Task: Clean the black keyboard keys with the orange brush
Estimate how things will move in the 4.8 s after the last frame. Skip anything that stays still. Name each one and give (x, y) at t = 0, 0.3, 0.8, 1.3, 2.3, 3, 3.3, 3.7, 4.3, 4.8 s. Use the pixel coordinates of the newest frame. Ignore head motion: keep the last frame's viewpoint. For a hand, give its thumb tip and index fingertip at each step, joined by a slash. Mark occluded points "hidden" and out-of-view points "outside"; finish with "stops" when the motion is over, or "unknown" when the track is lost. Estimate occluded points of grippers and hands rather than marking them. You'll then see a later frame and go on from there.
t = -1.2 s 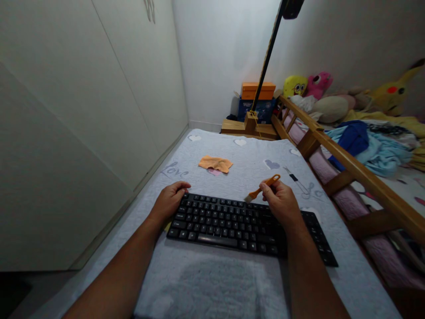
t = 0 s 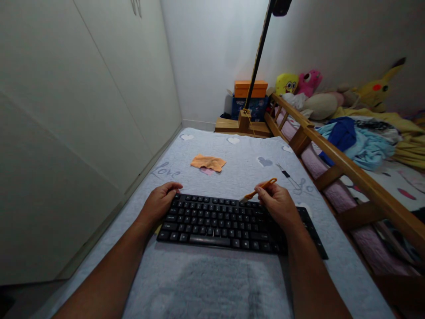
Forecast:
small orange brush: (258, 191) (262, 191) (261, 190) (263, 191) (272, 191) (277, 189) (277, 189) (282, 189) (288, 195) (291, 196)
right hand: (255, 187)/(254, 191) (259, 187)/(258, 194) (257, 187)/(256, 192) (259, 187)/(258, 193) (269, 187)/(268, 192) (274, 186)/(272, 192) (274, 186)/(272, 191) (279, 186)/(276, 191) (287, 191)/(283, 195) (289, 193)/(285, 196)

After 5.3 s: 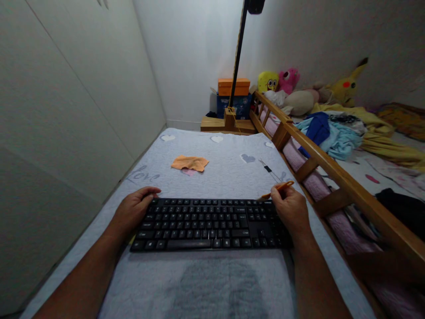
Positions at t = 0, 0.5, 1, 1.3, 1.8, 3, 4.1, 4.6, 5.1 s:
small orange brush: (276, 191) (280, 190) (283, 193) (285, 191) (284, 194) (291, 205) stops
right hand: (273, 187)/(271, 192) (276, 187)/(273, 190) (281, 187)/(277, 194) (283, 186)/(279, 194) (282, 187)/(278, 196) (287, 197)/(285, 206) stops

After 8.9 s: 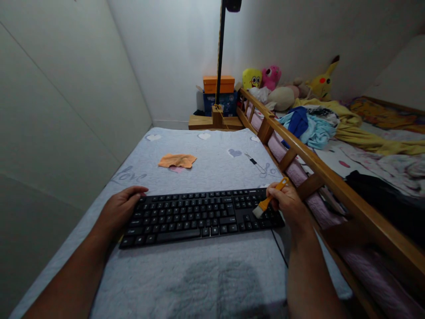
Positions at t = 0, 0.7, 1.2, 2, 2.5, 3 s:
small orange brush: (271, 197) (274, 195) (275, 203) (279, 211) (278, 209) (273, 195)
right hand: (267, 189)/(269, 196) (272, 189)/(268, 195) (272, 196)/(272, 204) (274, 202)/(275, 211) (275, 202)/(275, 209) (267, 194)/(264, 194)

